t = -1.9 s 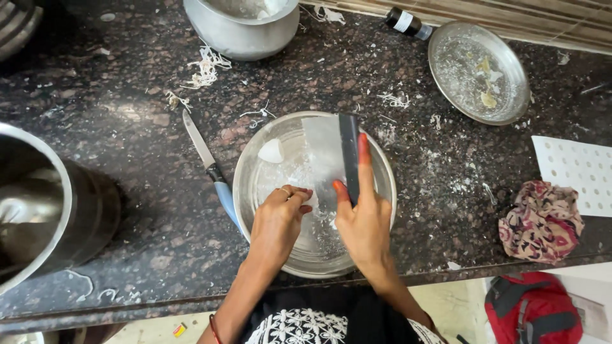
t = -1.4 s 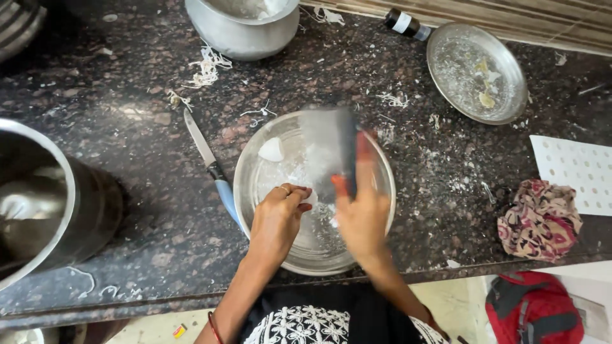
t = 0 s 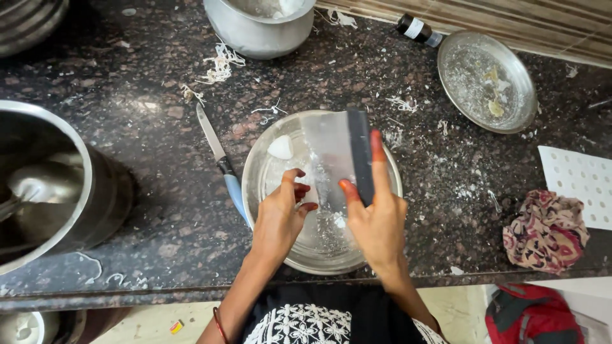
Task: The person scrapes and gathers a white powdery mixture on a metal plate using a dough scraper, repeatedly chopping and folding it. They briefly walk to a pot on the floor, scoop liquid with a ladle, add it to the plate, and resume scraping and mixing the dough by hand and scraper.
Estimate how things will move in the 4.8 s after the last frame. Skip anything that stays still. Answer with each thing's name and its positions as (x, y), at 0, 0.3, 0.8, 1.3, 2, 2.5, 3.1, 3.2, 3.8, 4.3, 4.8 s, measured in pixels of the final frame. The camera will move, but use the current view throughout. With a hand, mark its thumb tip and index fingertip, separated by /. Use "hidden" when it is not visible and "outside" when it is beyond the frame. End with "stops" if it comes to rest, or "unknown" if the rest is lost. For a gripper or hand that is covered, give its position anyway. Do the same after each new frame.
steel dough scraper with dark handle: (338, 159) (382, 148) (343, 155) (325, 154) (394, 177) (396, 213) (444, 193) (443, 192) (436, 190) (369, 180) (387, 166)
left hand: (309, 204)/(300, 172) (307, 203)/(298, 175) (308, 202)/(295, 179) (311, 204)/(297, 184) (347, 211)/(345, 198) (338, 224)/(343, 208) (305, 203)/(319, 187) (321, 200)/(318, 181) (316, 211)/(320, 197) (315, 208)/(319, 196) (306, 209)/(315, 197)
right hand: (345, 181)/(383, 133) (379, 175)/(444, 123) (350, 177)/(387, 128) (340, 183)/(356, 140) (404, 195)/(430, 160) (425, 193)/(422, 174) (432, 211)/(444, 209) (430, 212)/(441, 208) (432, 206)/(472, 185) (369, 193)/(406, 144) (383, 184)/(433, 131)

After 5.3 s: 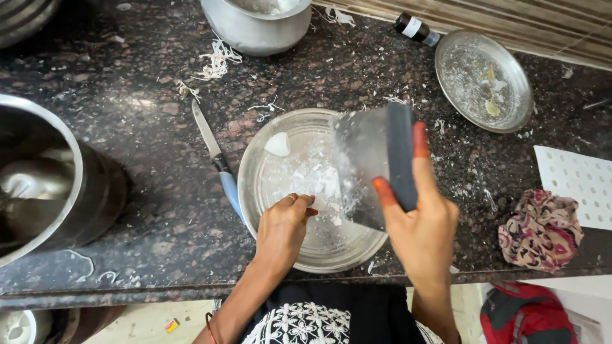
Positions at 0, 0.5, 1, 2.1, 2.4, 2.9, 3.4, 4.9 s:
steel dough scraper with dark handle: (375, 164) (366, 161) (363, 165) (366, 163) (333, 171) (387, 154) (312, 168) (437, 153)
right hand: (374, 181)/(418, 128) (367, 181)/(406, 128) (366, 179)/(400, 127) (365, 177)/(404, 123) (345, 190)/(367, 144) (376, 176)/(430, 117) (324, 202)/(329, 154) (400, 178)/(454, 170)

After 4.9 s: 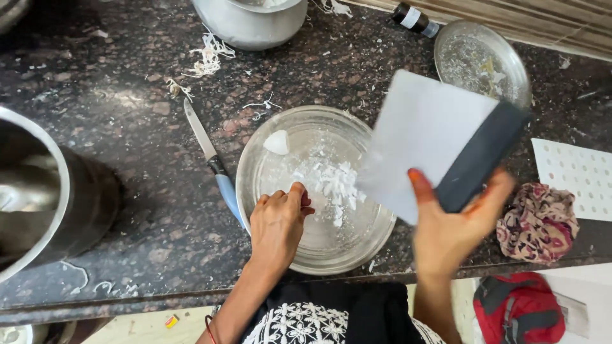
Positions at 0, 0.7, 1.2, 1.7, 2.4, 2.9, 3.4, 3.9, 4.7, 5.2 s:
steel dough scraper with dark handle: (438, 148) (348, 177) (355, 168) (367, 166) (354, 177) (362, 167) (435, 153) (371, 177) (413, 169) (372, 170)
left hand: (304, 207)/(301, 197) (307, 205)/(300, 198) (302, 205)/(298, 194) (301, 205)/(298, 197) (302, 205)/(298, 197) (302, 204)/(299, 195) (305, 205)/(302, 197) (306, 204)/(301, 192) (311, 204)/(316, 183) (318, 209)/(314, 194)
right hand: (400, 173)/(454, 165) (347, 195)/(390, 165) (357, 186)/(418, 158) (364, 189)/(424, 168) (349, 196)/(400, 172) (360, 192)/(417, 172) (376, 184)/(442, 162) (371, 200)/(435, 183) (398, 194)/(479, 174) (368, 191)/(422, 157)

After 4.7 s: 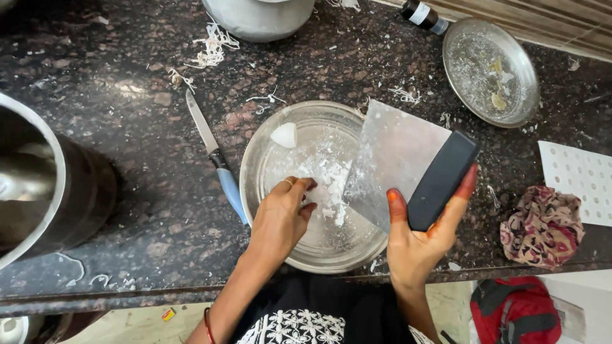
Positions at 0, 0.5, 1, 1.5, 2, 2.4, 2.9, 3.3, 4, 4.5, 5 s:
steel dough scraper with dark handle: (407, 169) (366, 170) (356, 168) (422, 156) (402, 162) (363, 165) (361, 167) (361, 162) (353, 176) (375, 170) (421, 177)
left hand: (306, 205)/(311, 184) (314, 210)/(310, 195) (316, 211)/(311, 193) (318, 211)/(315, 197) (306, 215)/(302, 204) (305, 214)/(300, 210) (303, 217)/(302, 207) (304, 216)/(302, 207) (301, 218)/(299, 207) (304, 216)/(302, 204) (323, 206)/(321, 190)
right hand: (393, 194)/(473, 173) (363, 192)/(416, 157) (352, 189)/(399, 145) (404, 185)/(486, 149) (386, 190)/(457, 152) (362, 187)/(408, 140) (359, 190)/(405, 147) (356, 191)/(408, 165) (350, 198)/(401, 164) (369, 188)/(425, 151) (413, 196)/(485, 160)

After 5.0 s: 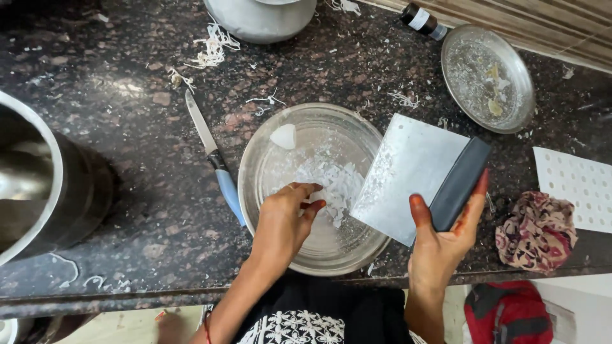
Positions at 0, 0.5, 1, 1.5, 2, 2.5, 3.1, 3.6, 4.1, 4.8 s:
steel dough scraper with dark handle: (419, 182) (423, 183) (421, 190) (366, 204) (351, 205) (335, 209) (337, 209) (334, 209) (326, 206) (343, 212)
left hand: (319, 205)/(318, 189) (310, 200)/(318, 188) (315, 211)/(316, 190) (297, 218)/(302, 197) (294, 225)/(296, 218) (285, 232)/(296, 218) (295, 233)/(302, 222) (292, 237)/(298, 224) (297, 240)/(298, 232) (297, 238)/(300, 233)
right hand: (411, 200)/(484, 168) (416, 199)/(482, 165) (415, 204)/(481, 171) (361, 220)/(422, 184) (345, 223)/(403, 188) (335, 226)/(390, 194) (342, 231)/(392, 197) (334, 230)/(381, 193) (328, 229)/(368, 188) (346, 233)/(396, 205)

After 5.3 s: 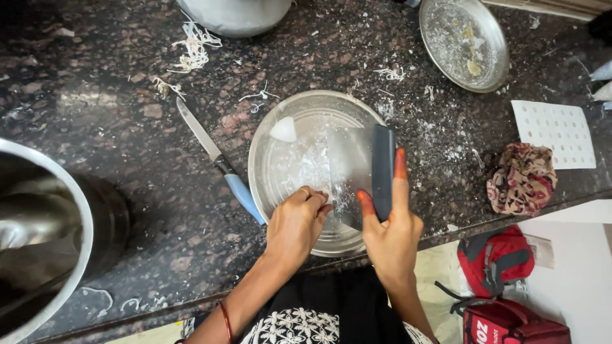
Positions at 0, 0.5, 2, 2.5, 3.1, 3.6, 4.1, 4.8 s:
steel dough scraper with dark handle: (361, 174) (337, 173) (444, 154) (424, 166) (412, 166) (421, 159) (463, 216) hidden
large round steel plate: (326, 173) (326, 173) (326, 173) (326, 173) (326, 173) (334, 174) (319, 266) outside
left hand: (328, 207)/(325, 201) (325, 208)/(323, 198) (317, 211)/(323, 189) (328, 197)/(327, 180) (285, 235)/(254, 215) (275, 213)/(281, 216) (254, 337)/(266, 322) outside
right hand: (361, 192)/(404, 152) (341, 203)/(365, 170) (442, 164)/(495, 134) (433, 169)/(450, 159) (422, 180)/(436, 163) (435, 168)/(448, 154) (362, 295)/(343, 202) outside

